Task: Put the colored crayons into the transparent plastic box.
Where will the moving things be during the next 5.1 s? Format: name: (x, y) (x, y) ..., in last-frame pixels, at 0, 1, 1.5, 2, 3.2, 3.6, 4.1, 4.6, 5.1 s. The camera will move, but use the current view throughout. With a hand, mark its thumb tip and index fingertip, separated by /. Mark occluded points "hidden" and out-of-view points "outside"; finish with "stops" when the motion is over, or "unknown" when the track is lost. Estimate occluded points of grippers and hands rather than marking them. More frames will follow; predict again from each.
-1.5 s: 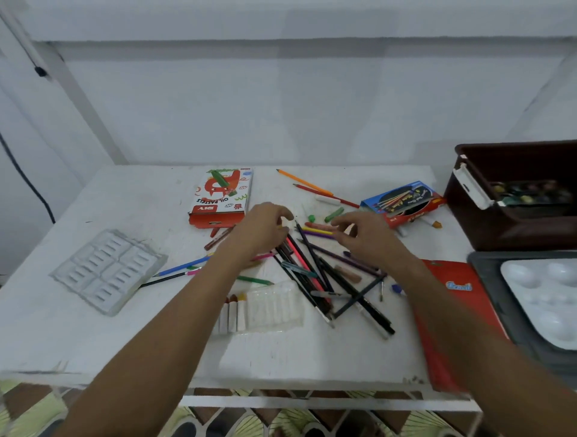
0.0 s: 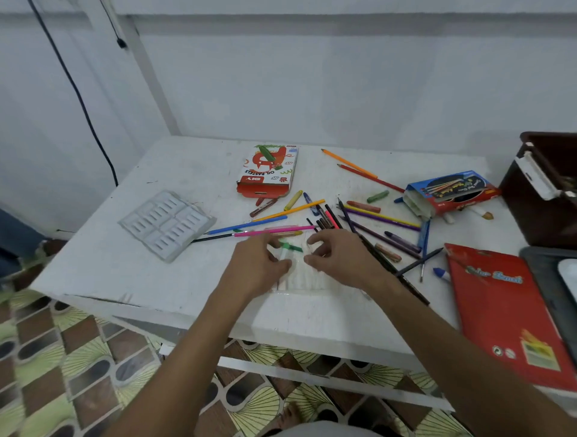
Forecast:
green-capped paint tube: (282, 250) (281, 270) (282, 274) (290, 273) stops
white-capped paint tube: (307, 249) (298, 272) stops
black-capped paint tube: hidden hidden hidden hidden hidden (423, 204) (298, 244) (303, 266) (306, 275)
ochre-capped paint tube: (481, 212) (481, 212) (481, 212) (481, 212) (474, 210) (464, 217) (339, 238) (320, 270) (315, 274)
left hand: (292, 259)/(282, 246) (291, 264)/(293, 249) (292, 268)/(295, 253) (297, 262)/(298, 248) (450, 209)/(449, 205) (429, 210)/(424, 194) (305, 251)/(298, 236) (314, 266)/(303, 252) (306, 265)/(307, 252)
right hand: (304, 256)/(306, 243) (300, 273)/(296, 254) (297, 272)/(294, 250) (304, 270)/(304, 247) (482, 218)/(477, 219) (467, 217)/(463, 209) (335, 242)/(334, 241) (311, 262)/(321, 261) (320, 273)/(314, 254)

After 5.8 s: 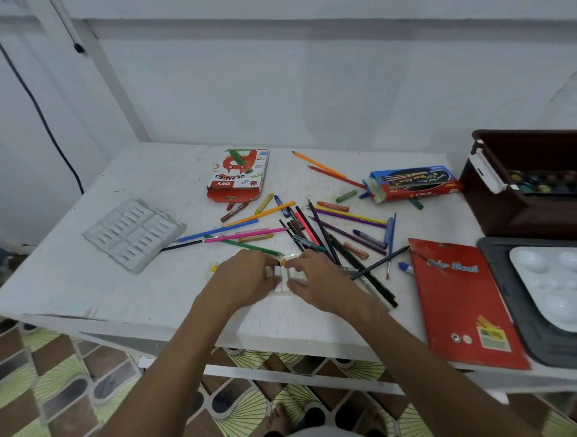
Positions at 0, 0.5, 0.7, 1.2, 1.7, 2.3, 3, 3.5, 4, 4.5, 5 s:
black-capped paint tube: (277, 278) (267, 272) (273, 272) (320, 275) stops
ochre-capped paint tube: (284, 275) (282, 272) (284, 273) (299, 274) stops
blue-capped paint tube: (407, 268) (407, 268) (407, 268) (407, 268) (417, 271) (397, 255) (395, 251) (289, 247) (291, 269) (300, 280) (302, 279)
orange-capped paint tube: hidden hidden hidden hidden (440, 269) (440, 269) (441, 263) (321, 250) (307, 269) (308, 279) (309, 278)
red color pencil pack: (464, 301) (464, 301) (464, 301) (466, 303) (497, 271) (436, 221) (431, 230) stops
left hand: (281, 272)/(280, 265) (285, 279)/(279, 265) (285, 279)/(278, 263) (366, 268)/(361, 252) (410, 270)/(408, 260) (381, 256)/(381, 249) (392, 255)/(386, 250) (287, 242)/(281, 237) (293, 257)/(284, 254) (295, 268)/(293, 256) (296, 271)/(293, 258)
right hand: (286, 277)/(282, 258) (287, 278)/(285, 260) (288, 278)/(286, 264) (397, 280)/(418, 250) (478, 240)/(472, 220) (438, 236)/(431, 230) (417, 264)/(417, 252) (308, 250)/(309, 235) (295, 259)/(301, 246) (302, 270)/(297, 260) (301, 273)/(296, 254)

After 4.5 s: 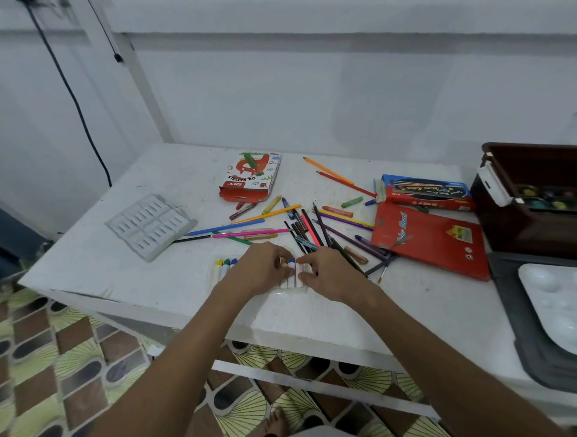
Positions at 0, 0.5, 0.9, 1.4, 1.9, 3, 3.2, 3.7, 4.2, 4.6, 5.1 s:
clear tray of paint tubes: (263, 278) (263, 278) (266, 274) (271, 272) (268, 271) (289, 269) (300, 273) (322, 275) (342, 279) (354, 284) (357, 285)
blue-capped paint tube: (291, 275) (292, 274) (312, 262) (312, 262) (312, 262) (312, 262) (312, 262) (312, 262) hidden hidden hidden
orange-capped paint tube: (299, 275) (299, 273) (320, 262) (320, 262) (320, 262) (320, 262) (320, 262) (320, 262) hidden hidden hidden
blue and red watercolor box: (426, 193) (426, 193) (426, 193) (423, 190) (413, 184) (398, 279) (403, 283) (416, 291) (417, 294) (420, 297) (424, 297)
left hand: (294, 267)/(293, 256) (294, 270)/(293, 257) (302, 282)/(295, 248) (290, 292)/(288, 249) (290, 291)/(284, 248) (296, 284)/(294, 241) (308, 290)/(308, 250) (322, 292)/(329, 250) (345, 302)/(343, 264) (358, 304)/(361, 263) (362, 300)/(372, 264)
right hand: (300, 269)/(297, 260) (299, 273)/(296, 254) (345, 230)/(345, 219) (404, 206)/(407, 171) (401, 205)/(404, 167) (374, 310)/(375, 246) (379, 311)/(379, 247) (392, 318)/(390, 255) (395, 320)/(389, 259) (393, 320)/(387, 259) (400, 320)/(392, 262)

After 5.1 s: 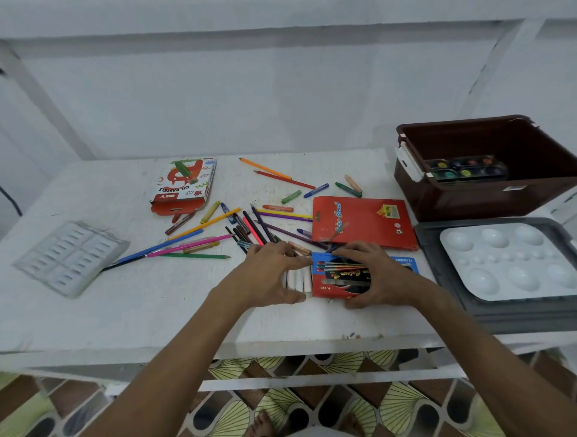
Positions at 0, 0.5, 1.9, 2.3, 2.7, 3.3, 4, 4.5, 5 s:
clear tray of paint tubes: (298, 279) (280, 278) hidden hidden hidden hidden hidden hidden hidden
blue and red watercolor box: (363, 277) (363, 277) (357, 272) (365, 266) (369, 260) (376, 253) (378, 247) (391, 233) (408, 226)
left hand: (307, 292)/(312, 255) (278, 297)/(275, 244) (305, 265)/(310, 258) (311, 249)/(318, 242) (324, 243)/(331, 246) (332, 234)/(332, 222) (332, 220)/(332, 218) (360, 182)/(360, 175) (411, 173)/(411, 168)
right hand: (344, 304)/(331, 250) (357, 304)/(352, 243) (353, 299)/(352, 243) (361, 296)/(358, 240) (364, 292)/(366, 236) (369, 285)/(374, 229) (360, 275)/(378, 219) (382, 205)/(389, 188) (441, 182)/(433, 171)

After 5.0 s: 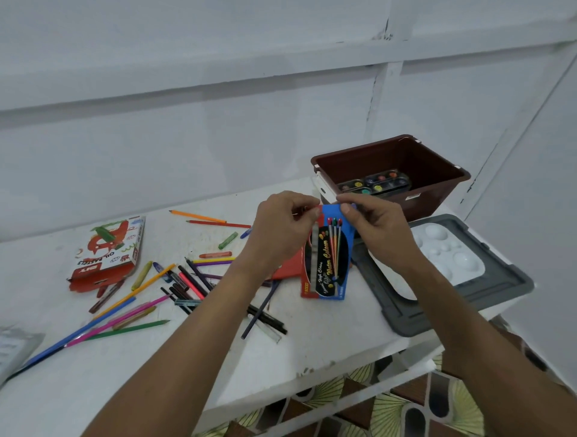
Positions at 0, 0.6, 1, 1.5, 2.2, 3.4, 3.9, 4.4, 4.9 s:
blue and red watercolor box: (327, 252) (324, 257) (318, 257) (317, 257) (400, 117) (386, 197) (390, 196) stops
left hand: (317, 205)/(318, 199) (306, 217)/(321, 212) (320, 222)/(324, 218) (320, 223)/(320, 219) (351, 108)/(344, 111) (357, 198)/(350, 197) (358, 200)/(356, 197) (367, 192)/(360, 182) (234, 215)/(228, 212)
right hand: (344, 208)/(336, 199) (341, 219)/(334, 210) (342, 222)/(336, 211) (340, 222)/(335, 217) (426, 122)/(420, 110) (400, 192)/(391, 191) (410, 197)/(395, 198) (389, 190)/(377, 182) (256, 200)/(248, 194)

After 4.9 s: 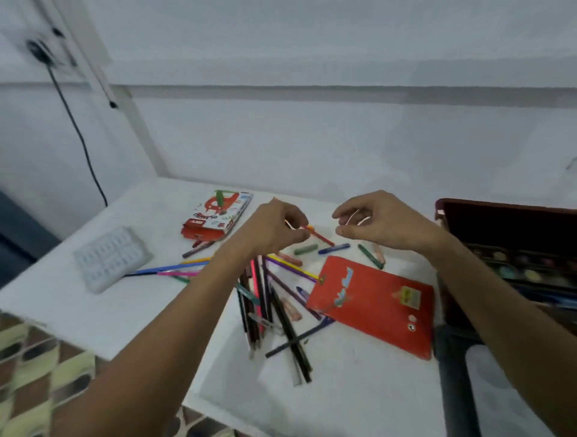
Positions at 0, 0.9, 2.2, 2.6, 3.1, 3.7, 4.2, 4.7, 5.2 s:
transparent plastic crayon box: hidden (96, 254) (181, 336) (194, 313) (197, 316) stops
brown crayon: (196, 250) (196, 250) (196, 250) (196, 250) (200, 249) (189, 243) (171, 281) (173, 287) (178, 287)
yellow crayon: (226, 245) (226, 245) (226, 245) (226, 245) (227, 247) (222, 240) (186, 286) (180, 288) (182, 288)
left hand: (310, 233)/(307, 228) (87, 279)/(96, 263) (150, 303)/(158, 289) (162, 283)/(168, 273) (189, 244)/(192, 240) (179, 241)/(174, 247) (156, 278)/(157, 285) (157, 283)/(166, 284) (160, 287)/(172, 279)
right hand: (336, 230)/(332, 219) (127, 268)/(132, 252) (193, 311)/(213, 288) (202, 293)/(217, 275) (212, 237)/(224, 238) (206, 237)/(212, 242) (167, 282)/(174, 279) (159, 292)/(159, 284) (156, 292)/(159, 281)

